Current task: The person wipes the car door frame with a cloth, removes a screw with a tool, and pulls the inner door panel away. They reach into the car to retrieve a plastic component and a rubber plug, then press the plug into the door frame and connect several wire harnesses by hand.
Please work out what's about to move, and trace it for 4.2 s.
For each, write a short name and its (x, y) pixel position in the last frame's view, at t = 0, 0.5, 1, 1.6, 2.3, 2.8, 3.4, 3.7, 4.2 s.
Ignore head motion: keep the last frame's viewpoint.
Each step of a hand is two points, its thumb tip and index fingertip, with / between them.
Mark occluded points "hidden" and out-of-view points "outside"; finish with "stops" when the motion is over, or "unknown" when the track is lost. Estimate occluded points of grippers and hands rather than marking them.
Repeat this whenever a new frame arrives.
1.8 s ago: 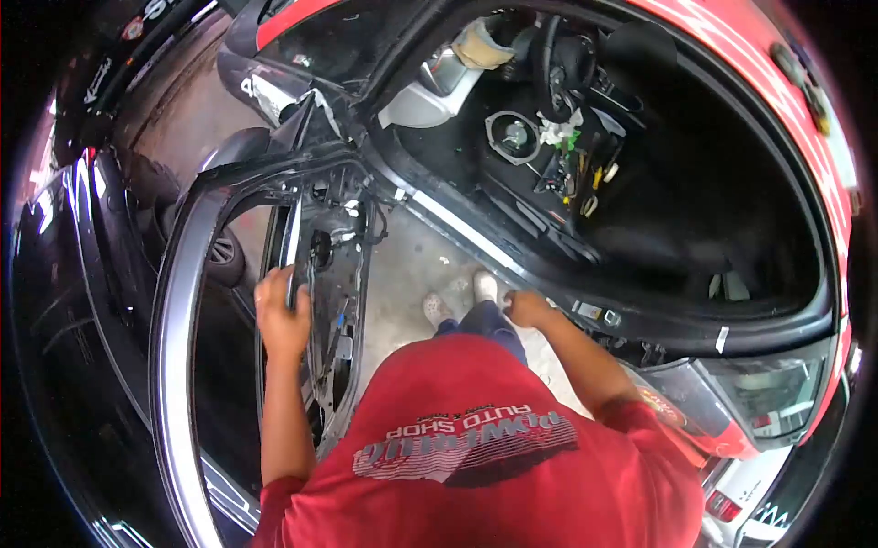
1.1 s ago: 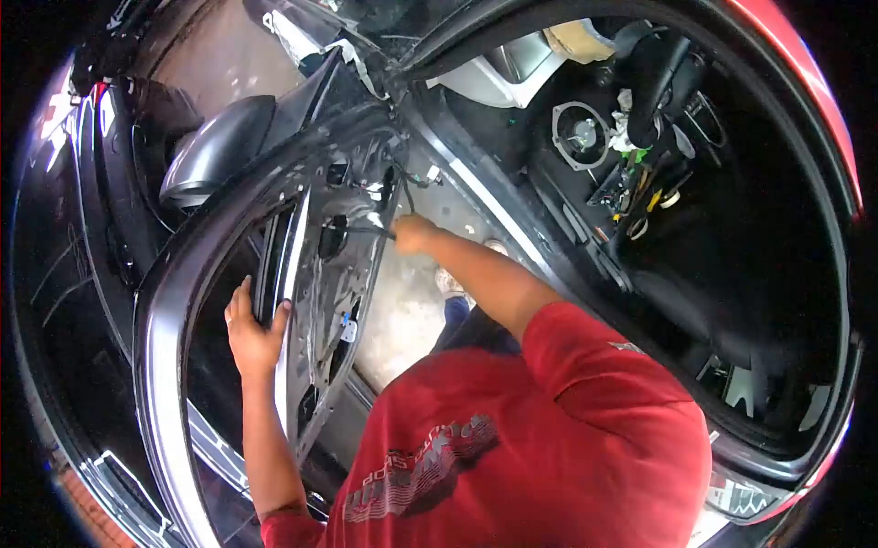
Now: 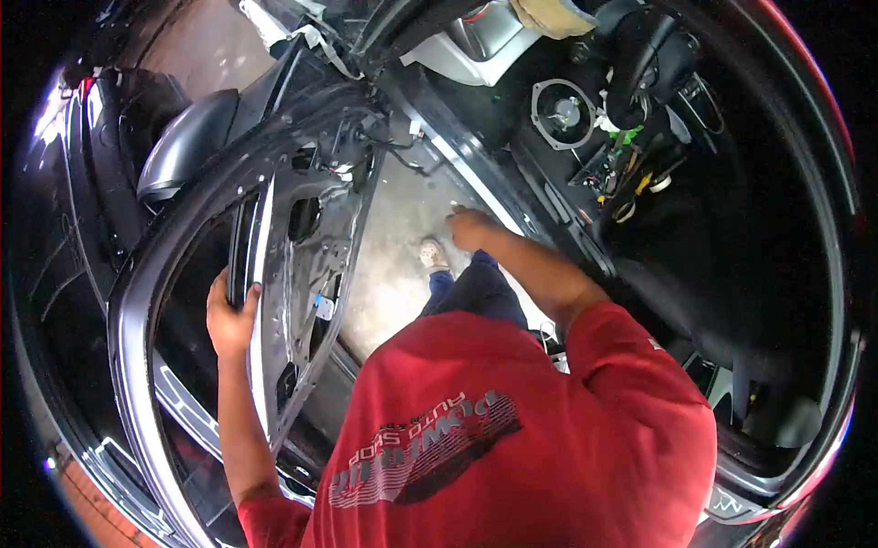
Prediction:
red and black rear car door with police badge: (677, 533) (677, 533) (677, 533) (677, 533) (677, 533) (669, 492) (645, 514) (614, 516) (586, 497)
left hand: (255, 288)/(231, 270) (257, 293)/(228, 272) (286, 318)/(253, 298) (578, 499)/(587, 496) (660, 509)/(663, 501) (664, 502)/(665, 494) (632, 526)/(630, 509) (588, 531)/(591, 522) (561, 528)/(562, 520)
right hand: (460, 235)/(456, 227) (533, 314)/(531, 305) (515, 403)/(517, 403) (552, 494)/(553, 491) (601, 511)/(603, 506) (638, 499)/(638, 494) (634, 500)/(634, 495) (628, 512)/(628, 506) (662, 448)/(663, 440)

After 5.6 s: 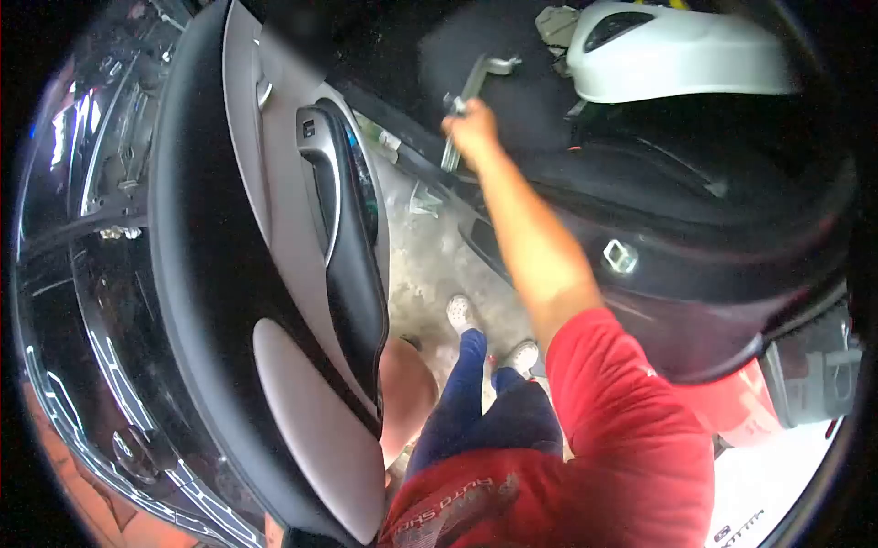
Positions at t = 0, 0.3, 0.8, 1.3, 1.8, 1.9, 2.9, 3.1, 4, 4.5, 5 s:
red and black rear car door with police badge: (261, 274) (251, 278) (345, 283) (470, 26) stops
long metal window guide bracket: (464, 112) (461, 283) (558, 482) (423, 423) (191, 326) (171, 305) (84, 171) (80, 168) (75, 164) (85, 150) (76, 140)
beige oval rubber plug: (456, 105) hidden hidden hidden hidden hidden (128, 148) (117, 148) (115, 150) (126, 138) (123, 132)
small black plastic clip: hidden hidden hidden hidden hidden hidden (88, 153) (78, 153) (77, 149) (85, 127) (77, 124)
left hand: (271, 423)/(288, 409) (261, 419)/(281, 403) (319, 459)/(361, 426) (359, 398)/(340, 353) (181, 298)/(190, 288) (165, 279)/(166, 271) (88, 158)/(92, 159) (80, 156)/(83, 157) (73, 153)/(79, 155) (78, 143)/(90, 135) (70, 142)/(79, 129)
right hand: (448, 123)/(457, 110) (468, 346)/(471, 313) (581, 511)/(574, 499) (482, 462)/(481, 451) (212, 362)/(200, 348) (182, 330)/(173, 316) (84, 161)/(85, 136) (77, 154)/(73, 140) (78, 150)/(77, 144) (85, 125)/(85, 125) (78, 125)/(76, 124)

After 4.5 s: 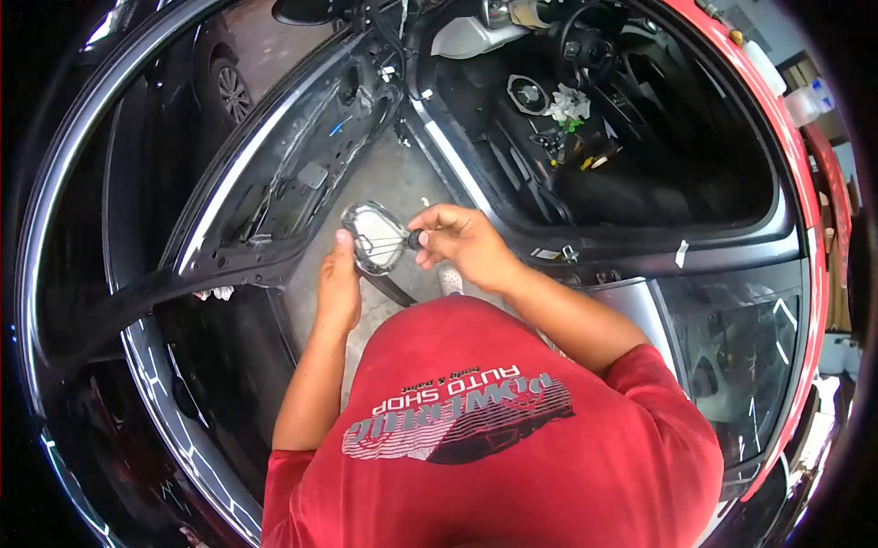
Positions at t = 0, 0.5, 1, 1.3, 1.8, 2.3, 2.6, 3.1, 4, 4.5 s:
long metal window guide bracket: (373, 277) (377, 251) (390, 229) (391, 222) (373, 206) (400, 113) (410, 90) (403, 73) (340, 157) (361, 176)
beige oval rubber plug: (375, 236) (387, 234) (401, 244) (397, 230) (365, 264) (398, 162) stops
small black plastic clip: (414, 240) (416, 227) (417, 221) (417, 225) (510, 176) (533, 121) (531, 116) hidden hidden hidden
left hand: (340, 231)/(374, 231) (333, 222)/(371, 207) (418, 239)/(416, 230) (412, 237)/(412, 235) (378, 210)/(379, 216) (399, 113)/(398, 115) (412, 92)/(411, 92) (414, 82)/(412, 80) (353, 161)/(349, 164) (368, 186)/(368, 181)
right hand: (422, 237)/(410, 231) (427, 238)/(415, 226) (429, 225)/(421, 211) (428, 230)/(423, 218) (511, 179)/(508, 171) (524, 127)/(529, 128) (519, 119)/(524, 121) (397, 131)/(399, 150) (479, 213)/(478, 215) (435, 199)/(438, 201)

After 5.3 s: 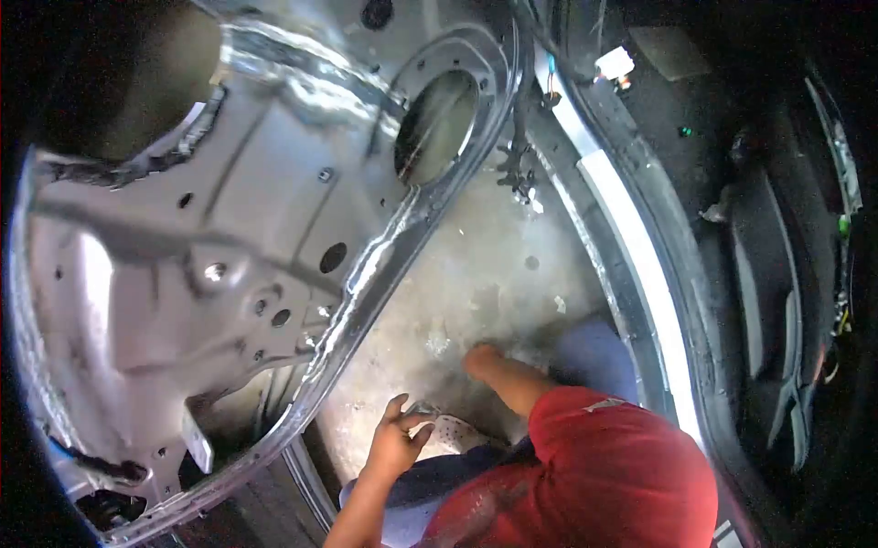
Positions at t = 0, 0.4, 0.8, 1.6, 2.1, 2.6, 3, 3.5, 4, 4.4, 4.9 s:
long metal window guide bracket: (420, 412) (404, 416) (435, 404) (426, 405) (424, 403) (424, 409) (427, 408) (429, 404) stops
beige oval rubber plug: outside (390, 497) hidden hidden hidden hidden hidden hidden hidden hidden hidden
left hand: (434, 427)/(427, 423) (425, 423)/(415, 423) (446, 396)/(444, 393) (441, 385)/(432, 387) (440, 382)/(430, 387) (438, 387)/(430, 387) (442, 388)/(431, 388) (445, 384)/(437, 383) stops
right hand: (477, 369)/(476, 367) (469, 301)/(453, 283) unknown

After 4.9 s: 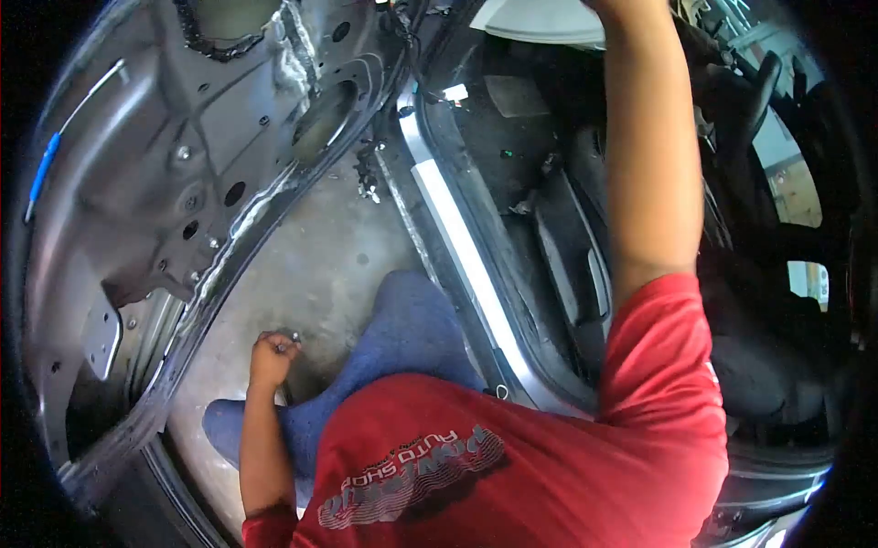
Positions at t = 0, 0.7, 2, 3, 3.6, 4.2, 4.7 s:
long metal window guide bracket: (285, 364) (283, 373) (300, 387) (292, 357) (293, 368) (295, 379) (296, 378)

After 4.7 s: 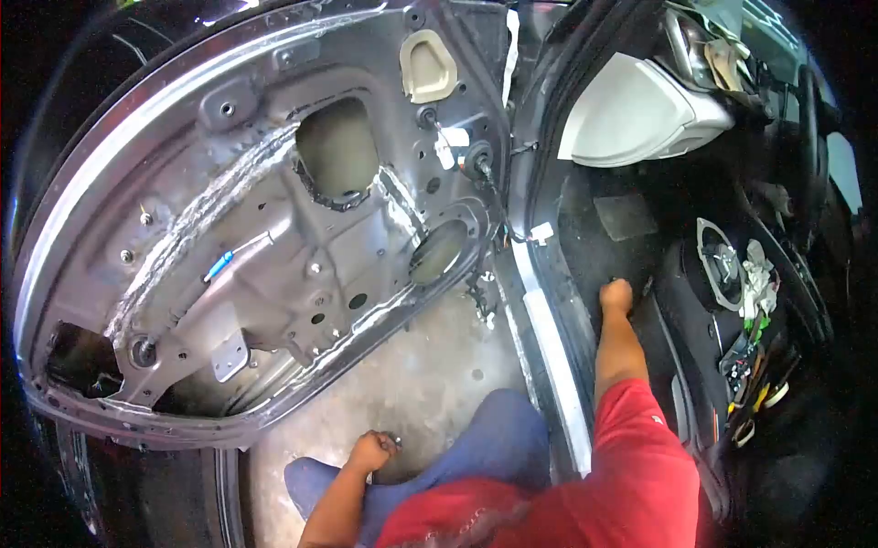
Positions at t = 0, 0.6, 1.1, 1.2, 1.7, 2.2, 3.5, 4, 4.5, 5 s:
black wire harness with white connectors: (481, 285) (481, 285) (481, 285) (481, 285) (481, 285) (481, 285) (453, 290) (442, 310) (456, 308) (455, 302)
left hand: (395, 447)/(392, 445) (395, 448)/(392, 450) (392, 445)/(395, 445) (391, 447)/(395, 447) (397, 446)/(395, 445) (400, 448)/(396, 447) (400, 438)/(402, 430) stops
right hand: (608, 288)/(613, 284) (607, 277)/(614, 269) (443, 248)/(443, 242) (436, 237)/(436, 232) (434, 232)/(435, 224) (429, 230)/(432, 229) (459, 294)/(457, 284) (463, 297)/(450, 295) (462, 305)/(457, 301) (466, 305)/(463, 299)

